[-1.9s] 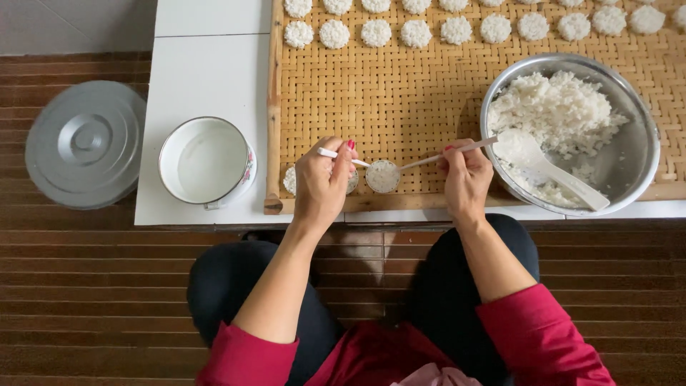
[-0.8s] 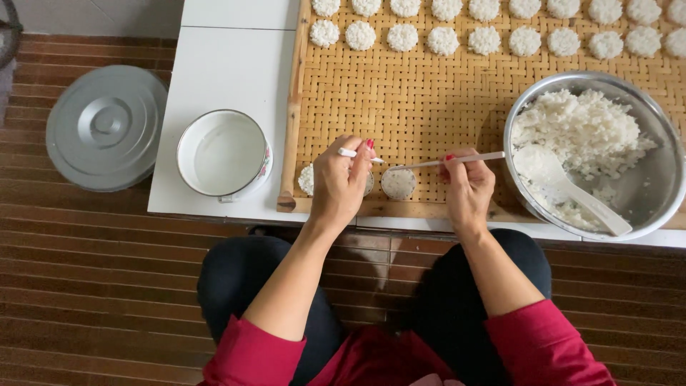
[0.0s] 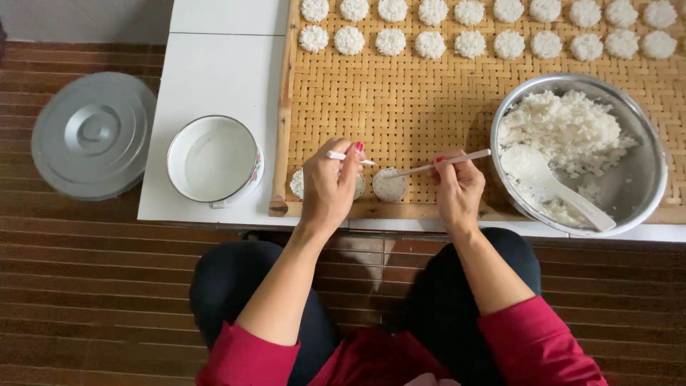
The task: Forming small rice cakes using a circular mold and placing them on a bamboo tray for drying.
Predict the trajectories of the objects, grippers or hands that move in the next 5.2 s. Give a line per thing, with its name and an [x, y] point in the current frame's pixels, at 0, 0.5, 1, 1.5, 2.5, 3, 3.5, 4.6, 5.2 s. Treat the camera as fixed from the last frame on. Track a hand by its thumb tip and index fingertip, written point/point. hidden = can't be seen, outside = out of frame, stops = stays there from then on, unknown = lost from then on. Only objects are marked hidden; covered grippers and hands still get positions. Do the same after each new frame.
white chopstick: [352, 159] [351, 157] [349, 157] [323, 145] [268, 117] [281, 118] [283, 119] [298, 121] [306, 126]
white chopstick: [438, 164] [451, 162] [463, 163] [463, 161] [278, 96] [291, 98] [294, 98] [310, 103] [319, 107]
small ring mold: [389, 186] [389, 186] [389, 186] [389, 186] [345, 174] [348, 175] [350, 173] [433, 172] [436, 176]
left hand: [358, 146]/[363, 158] [357, 143]/[361, 157] [354, 143]/[360, 159] [319, 125]/[332, 135] [224, 100]/[247, 95] [237, 101]/[259, 96] [239, 99]/[262, 96] [258, 101]/[279, 99] [269, 104]/[288, 101]
right hand: [439, 160]/[430, 167] [453, 157]/[445, 163] [466, 157]/[455, 165] [472, 157]/[462, 157] [354, 195]/[338, 143] [352, 195]/[341, 140] [354, 196]/[338, 159] [425, 192]/[433, 157] [432, 183]/[444, 154]

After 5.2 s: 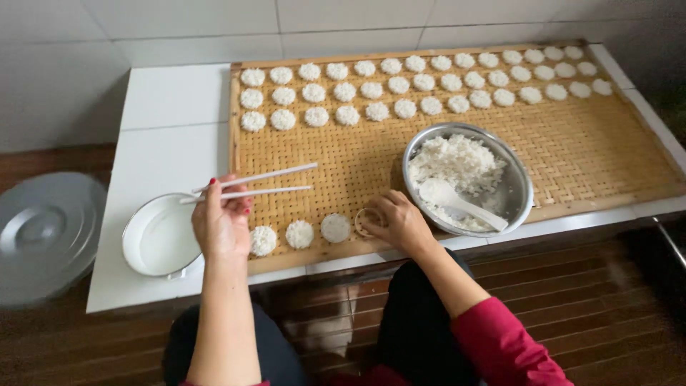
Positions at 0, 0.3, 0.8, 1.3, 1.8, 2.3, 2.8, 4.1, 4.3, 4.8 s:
white chopstick: [245, 194] [254, 193] [264, 193] [265, 194] [268, 194] [266, 195] [282, 199] [329, 213] stops
white chopstick: [255, 178] [263, 177] [274, 178] [276, 179] [278, 180] [277, 181] [293, 184] [336, 200] stops
white rice paddle: [459, 204] [458, 198] [487, 165] [492, 185] [463, 193] [465, 200] [466, 201] [387, 206] [384, 208] [387, 202]
left hand: [211, 181]/[227, 176] [221, 177]/[237, 173] [235, 177]/[250, 174] [237, 178]/[252, 176] [239, 177]/[254, 175] [237, 178]/[252, 175] [259, 180]/[272, 179] [333, 197]/[338, 197] stops
right hand: [365, 227]/[369, 201] [472, 206]/[477, 206] [507, 176]/[499, 167] [509, 200]/[504, 204] [474, 202]/[465, 192] [476, 214]/[472, 199] [480, 216]/[478, 204] [410, 228]/[399, 209] [408, 228]/[396, 213] [413, 221]/[400, 208]

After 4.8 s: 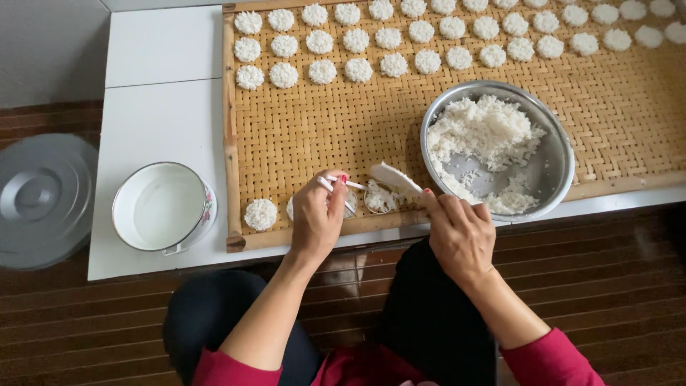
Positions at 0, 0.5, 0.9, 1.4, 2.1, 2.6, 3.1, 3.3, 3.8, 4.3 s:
white chopstick: [338, 196] [344, 199] [353, 199] [352, 202] [335, 195] [330, 192] [327, 193] [327, 192] [307, 184] [303, 182]
white chopstick: [346, 182] [355, 181] [364, 184] [364, 189] [348, 179] [342, 177] [338, 177] [337, 176] [316, 166] [313, 164]
white rice paddle: [409, 186] [418, 199] [414, 197] [450, 179] [479, 187] stops
left hand: [342, 179]/[349, 178] [344, 182]/[352, 179] [357, 183]/[365, 180] [358, 188]/[365, 186] [338, 178]/[345, 175] [330, 174]/[340, 172] [327, 174]/[336, 172] [330, 175]/[336, 172] [304, 164]/[314, 161] [300, 164]/[310, 158]
right hand: [438, 208]/[424, 193] [438, 211]/[427, 202] [435, 210]/[431, 200] [472, 200]/[470, 189] [404, 214]/[407, 196] [400, 211]/[400, 196] [394, 204]/[395, 197] [388, 205]/[386, 199] [365, 185]/[368, 179] [370, 185]/[368, 181]

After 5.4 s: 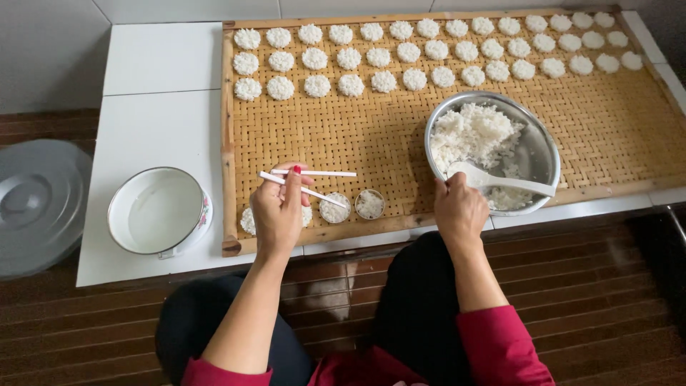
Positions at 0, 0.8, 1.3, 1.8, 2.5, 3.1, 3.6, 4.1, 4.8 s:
white chopstick: [303, 190] [315, 194] [318, 203] [322, 202] [326, 200] [328, 201] stops
white chopstick: [313, 173] [328, 174] [422, 179] [413, 192] [400, 198] [403, 193] [405, 197] [409, 199] [400, 203]
left hand: [297, 171]/[308, 167] [297, 174]/[309, 170] [303, 184]/[318, 181] [325, 190]/[331, 195] [330, 190]/[335, 196] [333, 191]/[337, 197] [341, 195]/[343, 203] stops
right hand: [438, 182]/[452, 190] [399, 193]/[400, 172] [449, 165]/[434, 170] [434, 181]/[421, 188] [423, 185]/[412, 192] [422, 183]/[410, 191] [426, 186]/[418, 195] [431, 189]/[421, 196] [420, 193]/[408, 199]

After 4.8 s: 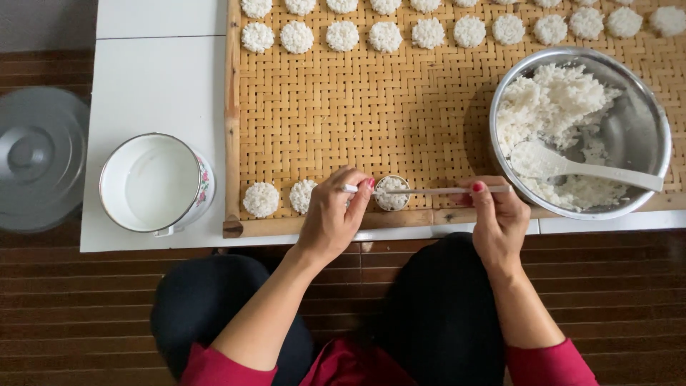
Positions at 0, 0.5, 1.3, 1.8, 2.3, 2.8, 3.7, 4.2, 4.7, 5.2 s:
white chopstick: [448, 191] [456, 193] [455, 192] [464, 191] [440, 190] [450, 188] [429, 192] [436, 193] [433, 198] [444, 201]
right hand: [477, 181]/[459, 187] [487, 183]/[472, 190] [482, 179]/[469, 190] [498, 182]/[482, 190] [465, 182]/[453, 188] [475, 182]/[461, 188] [449, 189]/[440, 193] [460, 187]/[448, 193] [449, 193]/[443, 200] [469, 192]/[456, 202]

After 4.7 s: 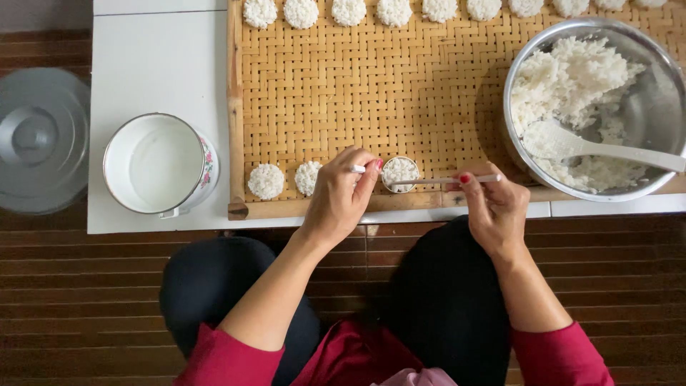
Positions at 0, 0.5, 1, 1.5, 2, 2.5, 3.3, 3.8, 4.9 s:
white chopstick: [446, 180] [458, 184] [455, 186] [446, 185] [462, 183] [474, 182] [452, 175] [444, 177] [467, 184]
right hand: [464, 174]/[456, 182] [486, 174]/[470, 185] [479, 177]/[468, 189] [471, 181]/[460, 188] [490, 173]/[475, 184] [502, 173]/[487, 185] [475, 173]/[462, 176] [460, 173]/[449, 177] [491, 179]/[478, 188]

